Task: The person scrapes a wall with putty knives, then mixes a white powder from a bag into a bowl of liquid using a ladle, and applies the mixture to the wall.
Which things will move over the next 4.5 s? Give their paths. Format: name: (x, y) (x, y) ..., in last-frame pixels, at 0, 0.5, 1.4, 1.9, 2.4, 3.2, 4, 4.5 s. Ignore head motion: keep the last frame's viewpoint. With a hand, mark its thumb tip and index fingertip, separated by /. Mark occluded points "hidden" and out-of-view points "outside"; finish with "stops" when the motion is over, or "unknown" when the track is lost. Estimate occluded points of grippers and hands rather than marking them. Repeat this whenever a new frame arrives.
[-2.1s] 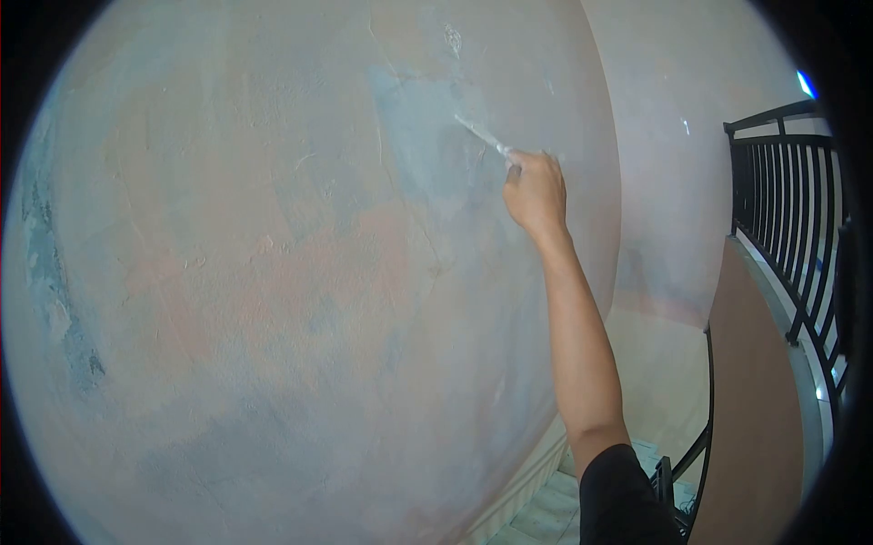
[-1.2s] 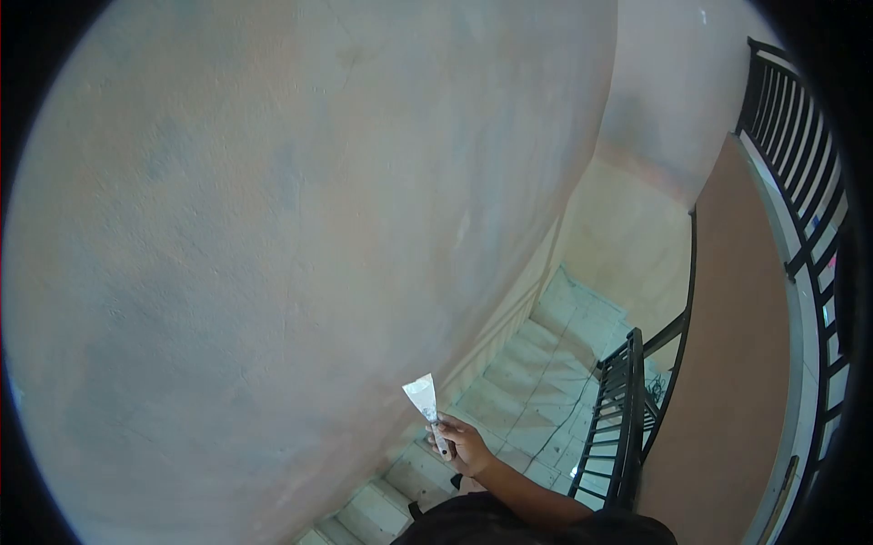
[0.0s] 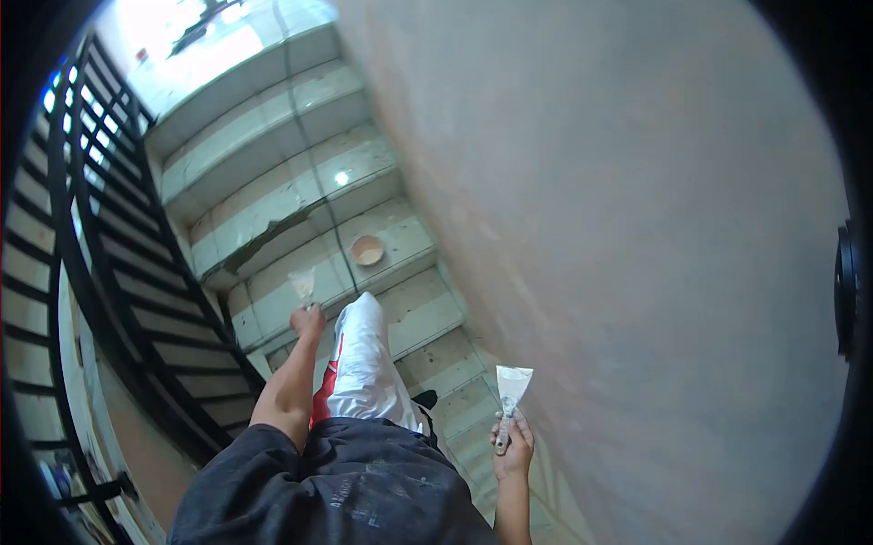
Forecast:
putty knife with a tan handle: (509, 405) (491, 367) (357, 201) (232, 63) (254, 90) outside outside outside
putty knife with a dark stained handle: (306, 293) (349, 266) (283, 212) (118, 160) (120, 107) hidden hidden hidden
small bowl with a scalloped rim: (367, 251) (367, 251) (301, 200) (130, 131) (142, 77) hidden hidden (113, 24)
left hand: (317, 304)/(312, 312) (356, 268)/(353, 275) (285, 214)/(288, 217) (127, 158)/(128, 159) (127, 105)/(128, 108) unknown
right hand: (510, 419)/(508, 406) (490, 371)/(493, 368) (347, 196)/(357, 200) (210, 65)/(218, 64) (224, 86)/(233, 92) outside outside outside

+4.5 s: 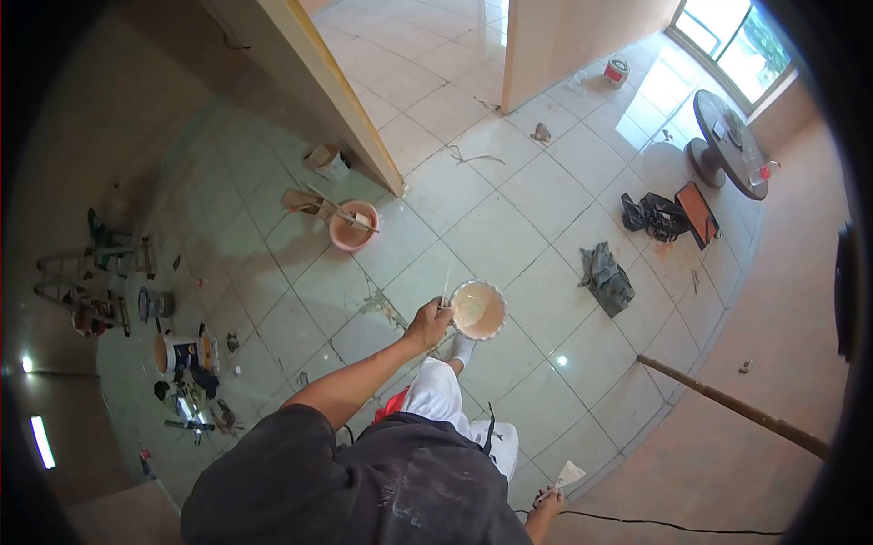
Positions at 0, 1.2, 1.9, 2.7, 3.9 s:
putty knife with a tan handle: (561, 482) (343, 363) (257, 331) (331, 319) (319, 317)
putty knife with a dark stained handle: (445, 294) (339, 224) (310, 255) (354, 273) (331, 279)
small bowl with a scalloped rim: (476, 309) (343, 246) (305, 272) (351, 289) (354, 292)
left hand: (448, 308)/(447, 313) (328, 234)/(335, 232) (299, 259)/(305, 258) (347, 278)/(347, 278) (331, 274)/(334, 276)
right hand: (556, 488)/(556, 485) (340, 378)/(346, 376) (252, 339)/(255, 338) (325, 327)/(330, 328) (311, 419)/(309, 424)

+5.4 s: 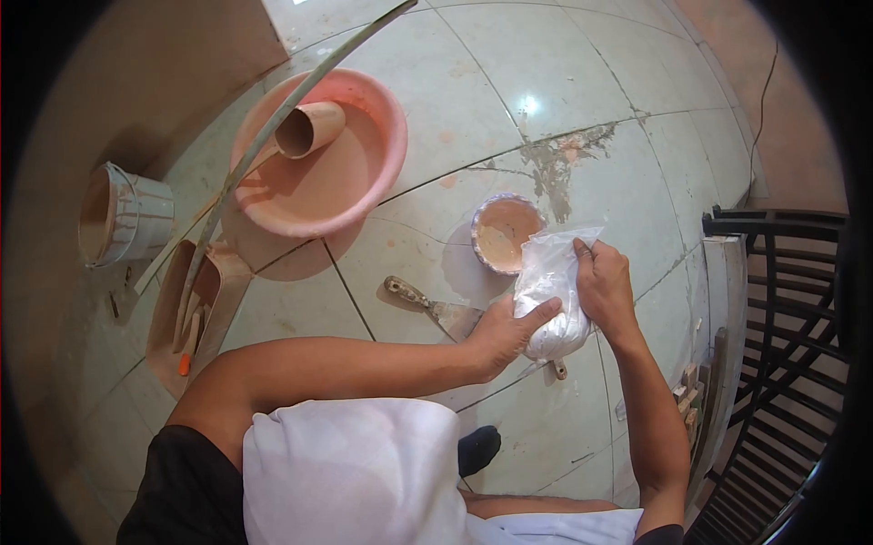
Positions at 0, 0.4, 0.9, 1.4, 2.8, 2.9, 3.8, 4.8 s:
left hand: (557, 300)/(557, 301) (563, 294)/(553, 275) (563, 303)/(554, 287) (551, 318)/(538, 280) (537, 287)/(537, 262) (535, 285)/(534, 268) (536, 287)/(538, 287) (548, 304)/(544, 304)
right hand: (578, 240)/(579, 252) (571, 237)/(573, 256) (566, 248)/(563, 258) (588, 276)/(577, 273) (580, 285)/(585, 280) (579, 290)/(583, 284) (579, 296)/(585, 297) (583, 311)/(590, 309)

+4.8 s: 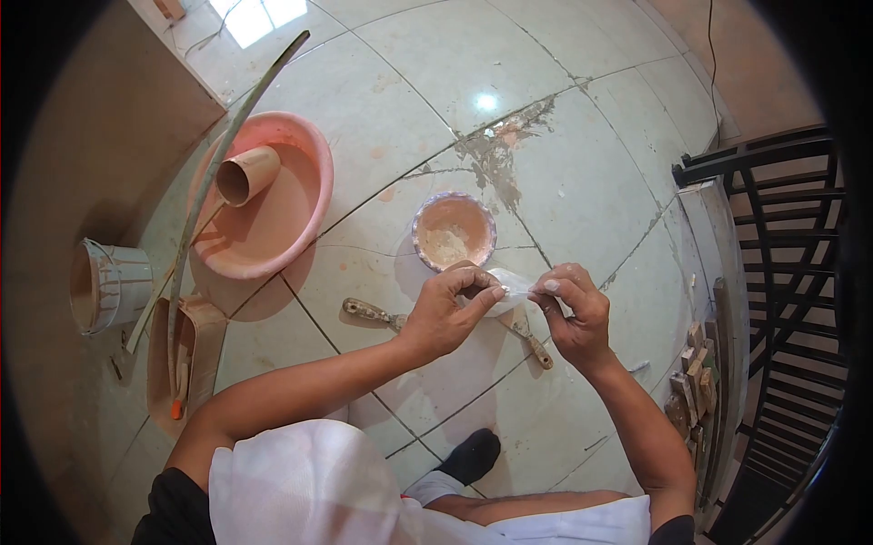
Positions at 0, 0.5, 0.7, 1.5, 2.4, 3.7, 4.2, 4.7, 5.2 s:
plastic bag of white powder: (505, 292) (522, 299) (560, 286) (668, 318) (658, 317) (653, 310) stops
long-handled ladle: (244, 177) (244, 177) (244, 177) (249, 177) (159, 104) (394, 129) (464, 181) stops
left hand: (497, 296)/(495, 295) (488, 282)/(493, 270) (433, 280)/(430, 241) (144, 276)/(143, 285) (62, 283)/(69, 303) (188, 308)/(194, 325) (311, 294)/(306, 279) (322, 311)/(316, 296) (327, 314)/(319, 300)
right hand: (536, 295)/(542, 291) (561, 285)/(569, 285) (631, 290)/(635, 290) (700, 318)/(702, 315) (690, 313)/(697, 310) (684, 302)/(694, 286) (681, 307)/(690, 289) (677, 302)/(684, 283) (679, 301)/(685, 283)

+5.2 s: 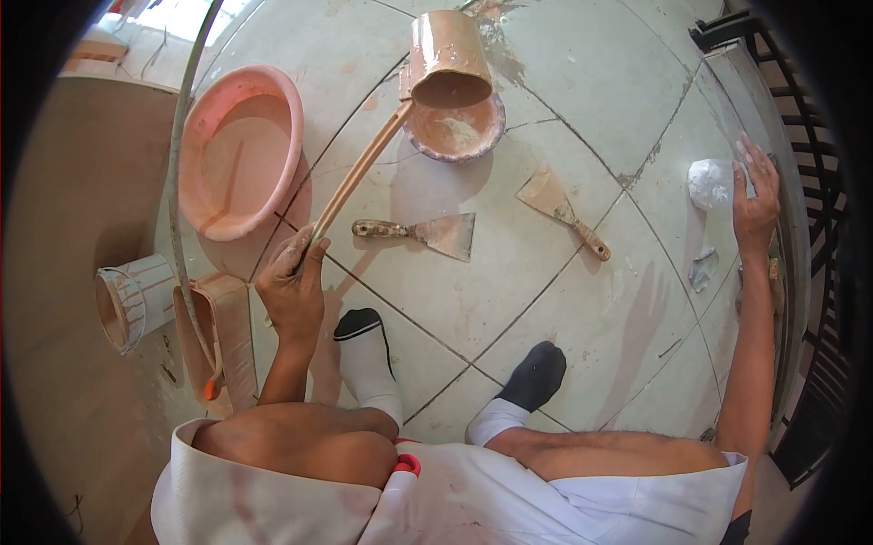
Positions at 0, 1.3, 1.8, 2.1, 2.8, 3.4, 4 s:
long-handled ladle: (449, 64) (445, 67) (454, 73) (443, 70) (449, 72) (460, 81) (463, 78)
left hand: (323, 242)/(314, 230) (331, 242)/(317, 228) (334, 248)/(324, 234) (333, 248)/(322, 236) (335, 252)/(325, 240) stops

